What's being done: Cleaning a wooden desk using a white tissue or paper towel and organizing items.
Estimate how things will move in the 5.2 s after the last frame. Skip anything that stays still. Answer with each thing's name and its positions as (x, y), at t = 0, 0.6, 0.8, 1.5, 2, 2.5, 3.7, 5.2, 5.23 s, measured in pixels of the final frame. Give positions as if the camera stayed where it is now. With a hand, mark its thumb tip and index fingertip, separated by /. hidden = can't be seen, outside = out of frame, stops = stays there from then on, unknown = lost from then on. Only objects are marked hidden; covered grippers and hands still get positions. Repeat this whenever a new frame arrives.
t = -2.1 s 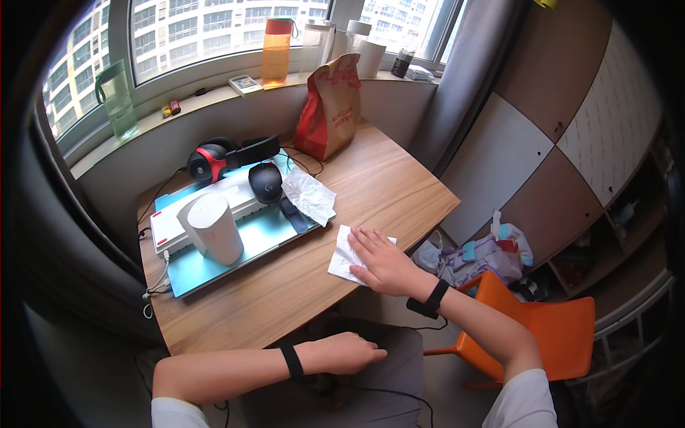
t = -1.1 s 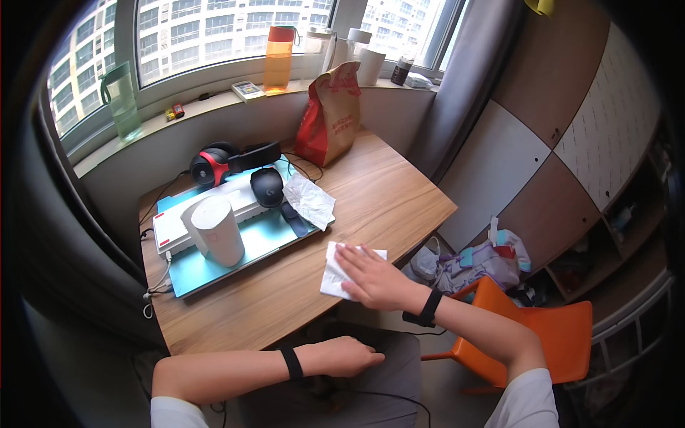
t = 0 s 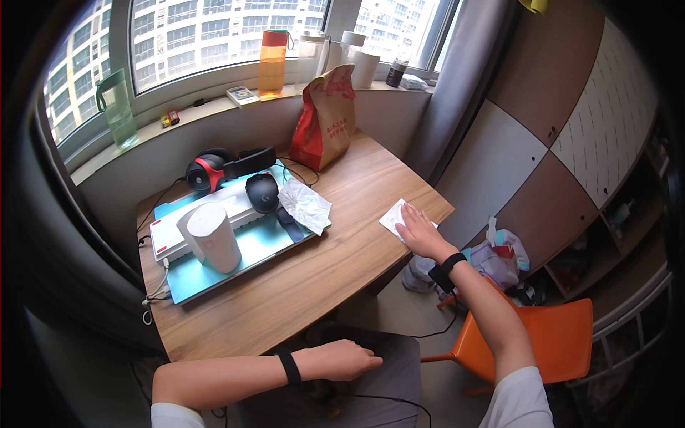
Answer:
folded white tissue: hidden (401, 219) (390, 229) (427, 212) (348, 269) (414, 207) (281, 307) (218, 344) (218, 343)
left hand: (369, 370)/(366, 365) (369, 370)/(366, 366) (368, 371)/(365, 367) (366, 370)/(370, 367) (364, 372)/(364, 369) (370, 367)/(369, 364) (387, 395)/(381, 383) (243, 355)/(224, 312) (241, 355)/(222, 313)

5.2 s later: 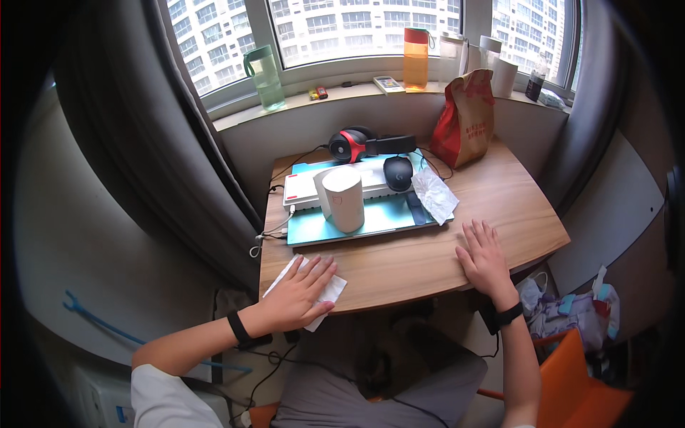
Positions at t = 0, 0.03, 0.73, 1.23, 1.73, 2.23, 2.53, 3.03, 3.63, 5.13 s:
folded white tissue: (311, 290) (312, 289) (391, 277) (302, 289) (345, 285) (414, 275) (324, 289) (344, 287) (422, 263) (469, 253)
left hand: (329, 307)/(330, 266) (327, 307)/(327, 266) (389, 304)/(398, 269) (306, 318)/(308, 282) (342, 314)/(355, 281) (405, 305)/(426, 278) (321, 319)/(337, 290) (339, 316)/(353, 283) (441, 290)/(443, 253) (460, 364)/(476, 356)

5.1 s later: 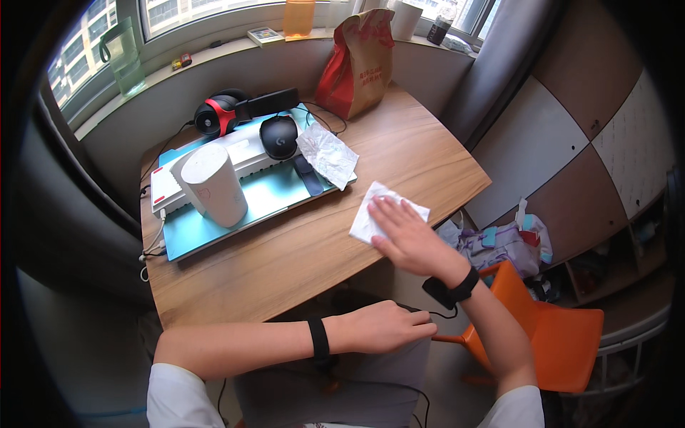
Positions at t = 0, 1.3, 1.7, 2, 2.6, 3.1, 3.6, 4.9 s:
folded white tissue: (383, 215) (442, 180) (441, 179) (442, 179) (443, 180) (399, 207) (446, 177) (406, 191)
left hand: (409, 338)/(424, 327) (411, 253)/(413, 241) (413, 257)/(413, 245) (413, 258)/(414, 246) (414, 329)/(424, 314) (405, 341)/(419, 326) (407, 340)/(419, 327) (403, 321)/(420, 314)
right hand: (379, 237)/(377, 204) (430, 186)/(437, 168) (431, 187)/(438, 170) (430, 187)/(437, 170) (430, 188)/(437, 169) (382, 228)/(391, 198) (428, 185)/(439, 166) (395, 214)/(404, 181)

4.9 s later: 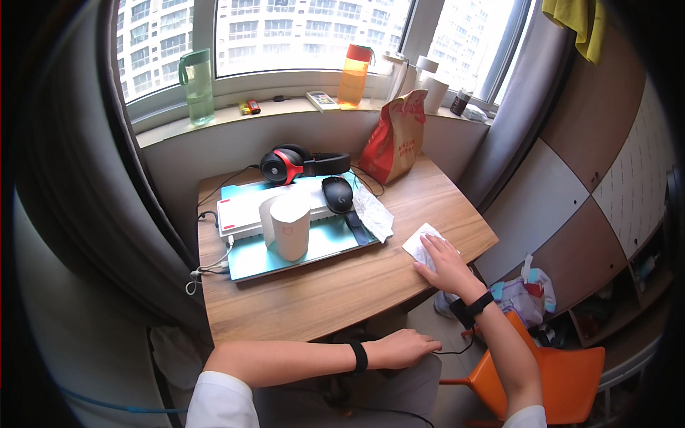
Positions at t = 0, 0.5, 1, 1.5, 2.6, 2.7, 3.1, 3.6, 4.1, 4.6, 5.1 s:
folded white tissue: (426, 246) (429, 247) (449, 268) (430, 342) (454, 330) (454, 331) (466, 323) (477, 292) (486, 266) hidden hidden
white plastic drawer: hidden hidden (442, 285) (445, 275) (454, 281) (455, 281) (458, 288) stops
left hand: (419, 354)/(434, 348) (420, 359)/(431, 353) (414, 316)/(388, 305) (402, 293)/(393, 292) (410, 311)/(392, 293) (410, 312)/(391, 293) (412, 311)/(402, 314) (412, 315)/(403, 323) (415, 319)/(409, 326) (424, 321)/(417, 329) (421, 319)/(415, 326)
right hand: (416, 265)/(424, 238) (418, 266)/(420, 249) (465, 276)/(457, 275) (448, 328)/(442, 324) (467, 329)/(469, 317) (466, 330)/(467, 319) (475, 322)/(472, 317) (496, 283)/(478, 271) (498, 266)/(480, 262) (490, 256)/(480, 266) (485, 258)/(475, 263)

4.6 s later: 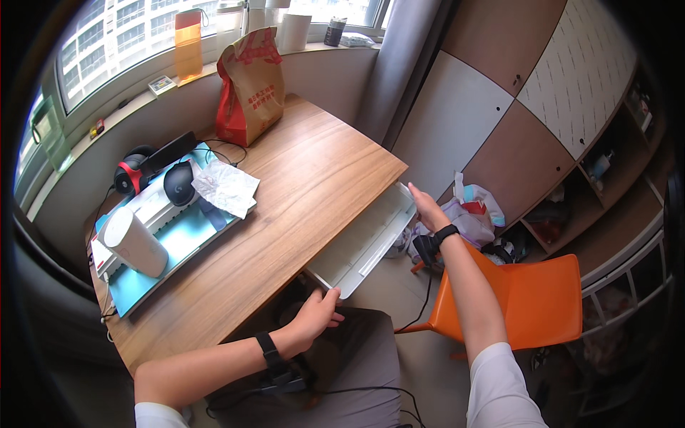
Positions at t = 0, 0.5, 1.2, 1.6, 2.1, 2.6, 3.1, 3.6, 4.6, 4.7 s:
folded white tissue: hidden hidden hidden hidden hidden hidden hidden (403, 188) (385, 263) (383, 264)
right hand: (409, 186)/(401, 199) (402, 190)/(392, 198) (403, 191)/(397, 202) (402, 190)/(398, 205) (402, 188)/(408, 206) (401, 190)/(403, 209) (402, 191)/(405, 202) (408, 188)/(408, 197) (395, 237)/(381, 235) (393, 239)/(378, 237)

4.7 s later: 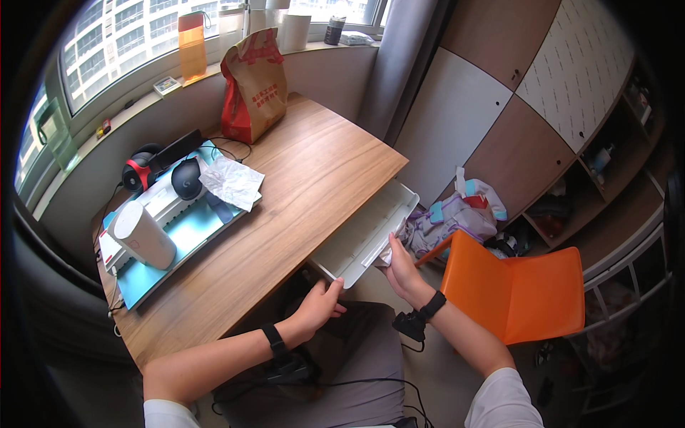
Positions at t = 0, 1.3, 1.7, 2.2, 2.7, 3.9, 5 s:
folded white tissue: (384, 257) (413, 209) (418, 203) (417, 203) (405, 205) (411, 206) (412, 207)
right hand: (394, 232)/(379, 231) (422, 204)/(411, 203) (411, 196)/(402, 200) (416, 203)/(404, 204) (410, 203)/(417, 199) (405, 207)/(405, 203) (405, 206)/(403, 204)

